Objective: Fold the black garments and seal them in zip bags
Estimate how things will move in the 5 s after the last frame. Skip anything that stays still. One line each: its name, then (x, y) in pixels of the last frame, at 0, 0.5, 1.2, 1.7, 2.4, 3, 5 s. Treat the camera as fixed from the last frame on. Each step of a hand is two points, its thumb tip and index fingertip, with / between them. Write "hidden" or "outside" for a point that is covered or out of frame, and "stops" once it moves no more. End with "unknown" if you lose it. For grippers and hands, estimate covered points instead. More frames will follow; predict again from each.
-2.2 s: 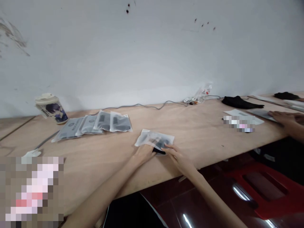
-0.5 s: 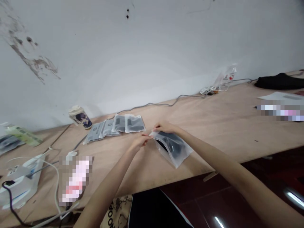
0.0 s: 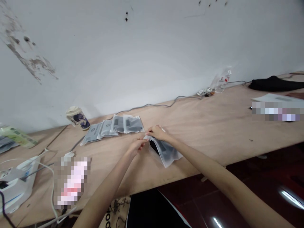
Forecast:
frosted zip bag with white label: (164, 150) (164, 151) (158, 149) (158, 150) (155, 149) (142, 122) (142, 122)
folded black garment: (162, 149) (162, 150) (158, 149) (158, 147) (156, 148) (142, 121) hidden
frosted zip bag with round logo: (92, 133) (92, 133) (92, 133) (92, 133) (92, 133) (92, 133) (143, 169)
right hand: (147, 132)/(147, 135) (145, 134)/(146, 135) (150, 150)/(150, 138) (151, 155)/(151, 142) (148, 149)/(148, 140) (165, 143)/(164, 137) unknown

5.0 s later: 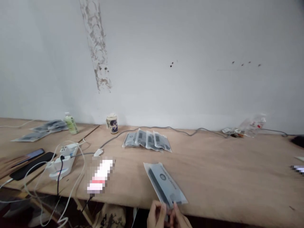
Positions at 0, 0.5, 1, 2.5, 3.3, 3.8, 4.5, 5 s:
frosted zip bag with round logo: (164, 184) (165, 182) (164, 181) (167, 179) (184, 173) (183, 169) (183, 169) (191, 168)
black balaclava garment: (161, 186) (163, 184) (162, 183) (162, 185) (153, 172) (153, 171) (153, 174) (152, 175)
left hand: (164, 202)/(165, 210) (162, 195)/(153, 191) (147, 166)/(141, 165) unknown

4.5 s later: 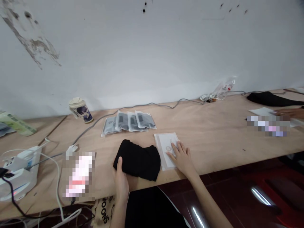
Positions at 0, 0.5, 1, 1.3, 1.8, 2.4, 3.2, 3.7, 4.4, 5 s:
frosted zip bag with round logo: (169, 150) (175, 148) (185, 138) stops
black balaclava garment: (138, 160) (137, 161) (138, 161) (137, 159) (135, 157) (139, 158) (141, 171) (139, 159) stops
left hand: (119, 157)/(119, 154) (125, 162)/(123, 158) (134, 169)/(125, 161) (133, 170)/(130, 168) (110, 171)/(91, 168) (123, 152)/(120, 152) (124, 151)/(124, 151) (121, 138)/(121, 137) (129, 163)/(128, 153) (114, 145)/(107, 144)
right hand: (168, 153)/(172, 144) (169, 148)/(169, 144) (157, 159)/(157, 151) (148, 165)/(149, 152) (164, 158)/(164, 148) (163, 141)/(164, 142) (156, 140)/(158, 140) (152, 130)/(152, 129) (158, 175)/(153, 155) (159, 174)/(156, 155)

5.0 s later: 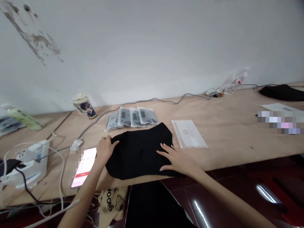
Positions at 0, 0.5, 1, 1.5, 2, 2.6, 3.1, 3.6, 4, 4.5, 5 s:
black balaclava garment: (142, 153) (144, 152) (144, 152) (144, 152) (144, 152) (144, 153) (145, 152) (145, 142) stops
left hand: (116, 140)/(110, 139) (120, 144)/(115, 139) (122, 143)/(114, 136) (139, 141)/(138, 134) (133, 169)/(134, 157) (120, 133)/(120, 131) (114, 173)/(115, 172) (119, 137)/(119, 139) (118, 140)/(109, 142) (114, 146)/(109, 148) (114, 142)/(109, 145)
right hand: (160, 169)/(158, 150) (163, 152)/(165, 141) (156, 154)/(159, 142) (158, 155)/(161, 142) (175, 178)/(166, 169) (181, 173)/(173, 170) (182, 167)/(179, 165) (164, 125)/(165, 125) (163, 129)/(168, 123) (159, 141)/(161, 131) (133, 143)/(132, 136)

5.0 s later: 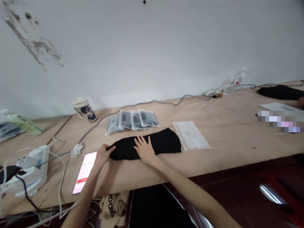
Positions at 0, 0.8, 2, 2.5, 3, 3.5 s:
black balaclava garment: (145, 145) (157, 142) (152, 143) (141, 149) (145, 150) (144, 152)
left hand: (115, 146)/(110, 149) (157, 128)/(158, 130) (157, 148)/(153, 139) (125, 141)/(130, 135) (145, 147)/(148, 141) (143, 149)/(144, 137)
right hand: (134, 146)/(133, 139) (161, 136)/(161, 136) (157, 142)/(162, 138) (153, 161)/(142, 148) (154, 163)/(145, 154) (144, 155)/(144, 152)

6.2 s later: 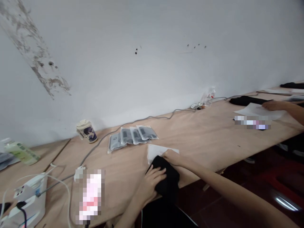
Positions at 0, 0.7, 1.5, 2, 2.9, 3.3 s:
frosted zip bag with round logo: hidden (160, 152) (162, 148) (162, 148) (163, 146) (164, 145)
black balaclava garment: (165, 175) (166, 177) (163, 164) (163, 159) (164, 155) (165, 151)
left hand: (153, 187)/(167, 176) (154, 187)/(168, 173) (156, 169)/(162, 159) (161, 162)/(162, 153) (160, 157)/(164, 152) (163, 156)/(167, 150)

